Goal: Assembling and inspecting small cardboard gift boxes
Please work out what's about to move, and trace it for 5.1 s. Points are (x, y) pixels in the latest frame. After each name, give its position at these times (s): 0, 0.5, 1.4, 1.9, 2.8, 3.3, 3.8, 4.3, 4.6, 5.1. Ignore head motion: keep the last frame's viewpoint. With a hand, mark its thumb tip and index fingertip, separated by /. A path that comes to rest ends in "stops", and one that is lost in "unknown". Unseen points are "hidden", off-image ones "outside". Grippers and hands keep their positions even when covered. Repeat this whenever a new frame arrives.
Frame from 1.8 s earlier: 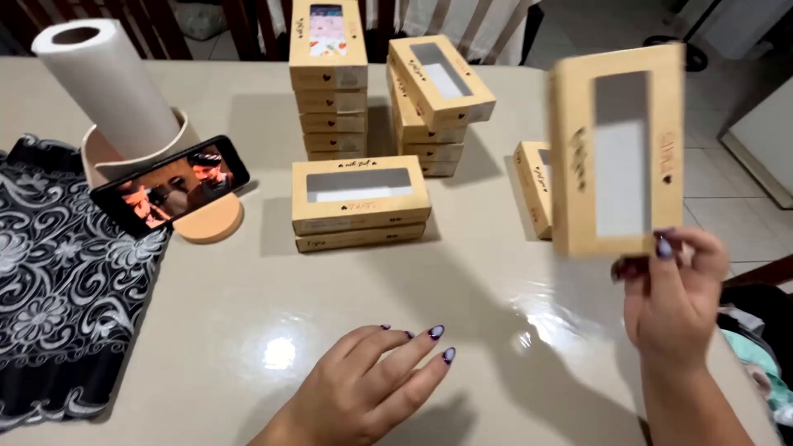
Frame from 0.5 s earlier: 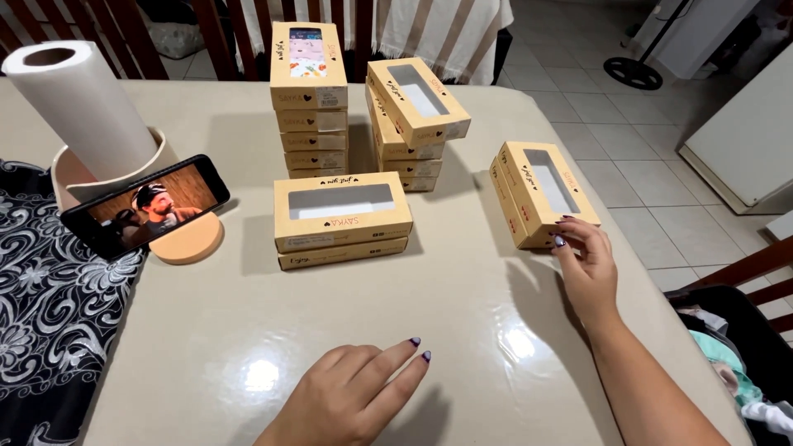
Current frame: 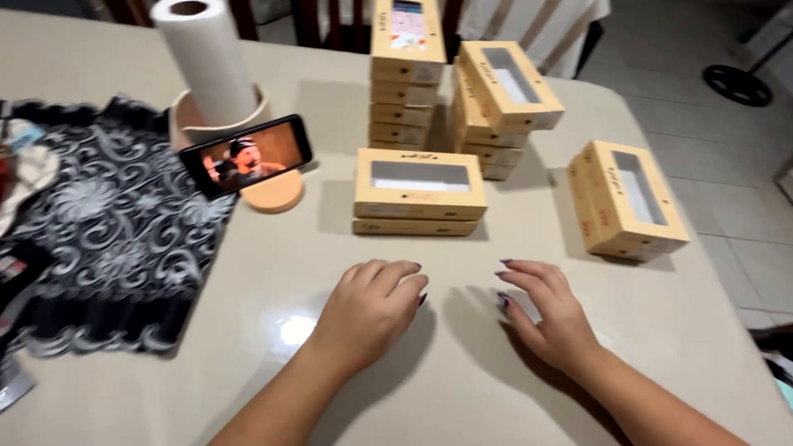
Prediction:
tan cardboard window box: (420, 182) (411, 181) (440, 241) (518, 292) (519, 307) (532, 310) (522, 304) (513, 280) (517, 279) (516, 292)
left hand: (412, 294)/(418, 286) (390, 281)/(379, 288) (392, 272)/(363, 231) (423, 318)/(429, 274) (424, 315)/(442, 284) (444, 321)/(442, 293) (424, 322)/(418, 292) (410, 290)/(388, 272) (382, 257)/(397, 260) (408, 294)/(432, 299)
right hand: (508, 299)/(502, 279) (437, 224)/(444, 192) (481, 240)/(508, 205) (559, 324)/(562, 277) (589, 319)/(545, 285) (604, 326)/(558, 289) (599, 327)/(552, 278) (588, 314)/(568, 277) (585, 294)/(555, 265) (564, 318)/(561, 290)

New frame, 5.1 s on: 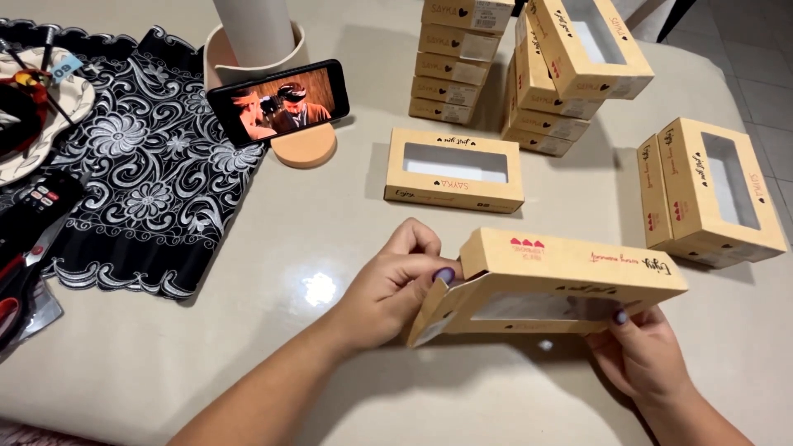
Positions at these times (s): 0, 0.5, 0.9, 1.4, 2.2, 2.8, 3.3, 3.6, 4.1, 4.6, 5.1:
tan cardboard window box: (564, 284) (556, 280) (554, 270) (543, 273) (552, 315) (552, 331) (555, 294) (567, 263) (565, 272) (571, 243) (575, 231)
left hand: (435, 276)/(463, 283) (463, 293)/(474, 307) (439, 270)/(461, 240) (431, 246)/(395, 266) (469, 304)/(459, 249) (474, 324)/(478, 300) (455, 284)/(451, 226) (439, 295)/(480, 272) (479, 335)/(488, 298) (469, 323)/(449, 237) (447, 268)/(444, 226)
right hand: (615, 315)/(616, 283) (593, 324)/(586, 279) (603, 313)/(584, 272) (596, 321)/(588, 272) (603, 287)/(580, 263) (618, 298)/(604, 267) (613, 291)/(592, 269) (617, 278)/(591, 252) (611, 285)/(583, 260) (628, 290)/(615, 252) (623, 297)/(628, 253)

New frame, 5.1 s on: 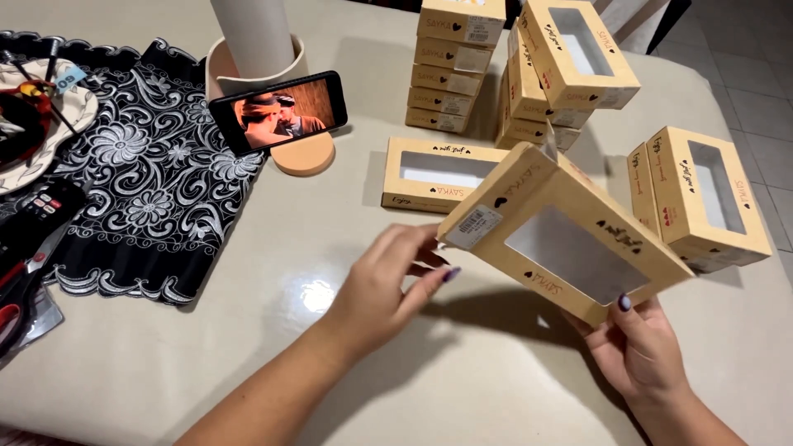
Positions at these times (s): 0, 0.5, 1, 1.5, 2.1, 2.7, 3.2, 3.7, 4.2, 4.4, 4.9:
tan cardboard window box: (570, 235) (542, 272) (532, 326) (540, 323) (530, 307) (524, 300) (527, 300) (542, 286) (541, 276) (535, 266) (539, 266)
left hand: (446, 271)/(443, 231) (482, 328)/(458, 306) (492, 336)/(493, 337) (531, 389)/(525, 376) (511, 384)/(507, 387) (517, 393)/(537, 385) (516, 376)/(542, 377) (499, 331)/(515, 283) (501, 342)/(526, 317) (497, 349)/(520, 328) (505, 361)/(514, 340)
right hand: (618, 300)/(623, 258) (590, 317)/(564, 293) (595, 379)/(634, 280) (615, 427)/(602, 381) (613, 410)/(610, 376) (619, 367)/(616, 356) (622, 367)/(609, 351) (612, 366)/(610, 354) (613, 374)/(605, 355) (602, 366)/(595, 306) (586, 377)/(584, 333)

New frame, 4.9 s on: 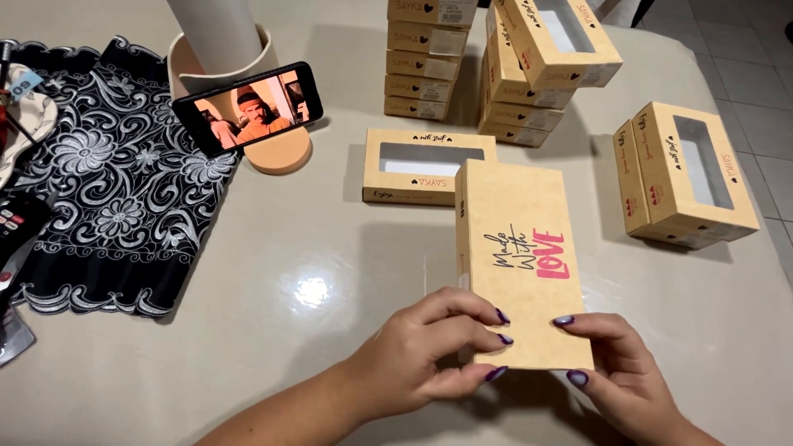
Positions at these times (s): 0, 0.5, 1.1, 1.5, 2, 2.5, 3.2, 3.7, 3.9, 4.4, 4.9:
tan cardboard window box: (522, 264) (527, 265) (572, 285) (543, 310) (531, 301) (542, 253) (550, 270) (547, 274) (547, 278) (551, 290) (547, 285)
left hand: (488, 370)/(495, 347) (500, 379)/(507, 360) (471, 338)/(465, 260) (461, 324)/(478, 299) (441, 290)/(457, 275) (417, 264)/(423, 227) (436, 284)/(441, 242) (426, 296)/(434, 243) (435, 301)/(413, 282) (424, 294)/(409, 290) (444, 303)/(421, 263)
right hand: (575, 372)/(572, 328) (591, 383)/(572, 337) (560, 350)/(568, 317) (606, 321)/(605, 283) (608, 288)/(586, 261) (606, 299)/(607, 256) (617, 293)/(592, 242) (646, 281)/(599, 233) (642, 278)/(599, 237) (644, 269)/(601, 244) (635, 267)/(592, 238)

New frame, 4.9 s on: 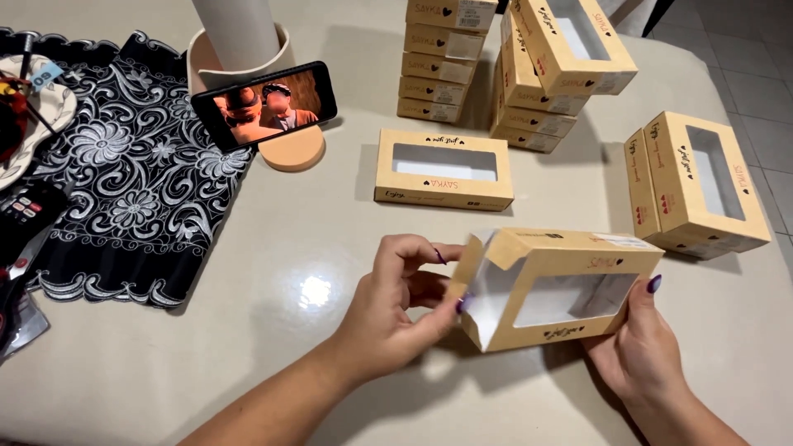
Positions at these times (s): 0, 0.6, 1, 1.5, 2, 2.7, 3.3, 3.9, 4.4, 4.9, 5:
tan cardboard window box: (560, 290) (559, 320) (553, 316) (549, 311) (544, 293) (537, 309) (535, 315) (555, 271) (560, 259) (554, 272) (552, 270)
left hand: (459, 304)/(436, 263) (471, 329)/(455, 311) (460, 326)/(464, 307) (443, 278)/(443, 294) (432, 268)/(415, 227) (446, 277)/(444, 259) (447, 278)/(458, 262) (467, 299)/(459, 293) (453, 296)/(462, 299) (469, 372)/(492, 326) (471, 343)/(489, 327)
right hand: (648, 275)/(604, 245) (645, 294)/(598, 262) (644, 295)/(597, 268) (619, 282)/(579, 261) (620, 282)/(577, 259) (619, 291)/(579, 266) (618, 297)/(577, 272) (636, 275)/(600, 253) (644, 270)/(605, 249) (629, 274)/(583, 251) (629, 274)/(587, 254)

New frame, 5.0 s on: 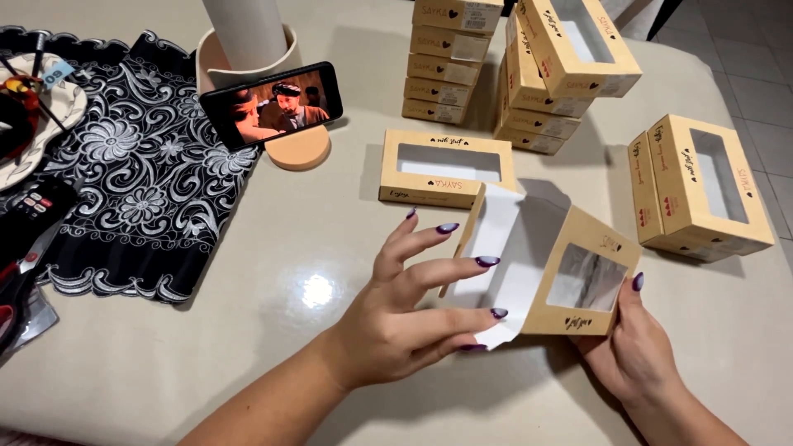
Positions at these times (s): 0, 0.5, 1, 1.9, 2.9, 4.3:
tan cardboard window box: (555, 268) (546, 276) (572, 238) (550, 286) (546, 292) (564, 290)
left hand: (474, 337)/(493, 322) (467, 310)/(473, 328) (448, 294)/(450, 287) (471, 372)/(472, 302) (472, 368)/(466, 290) (479, 325)/(473, 254)
right hand: (631, 274)/(590, 253) (619, 283)/(577, 258) (642, 273)/(606, 251) (631, 286)/(590, 255) (628, 283)/(588, 259) (640, 287)/(600, 254)

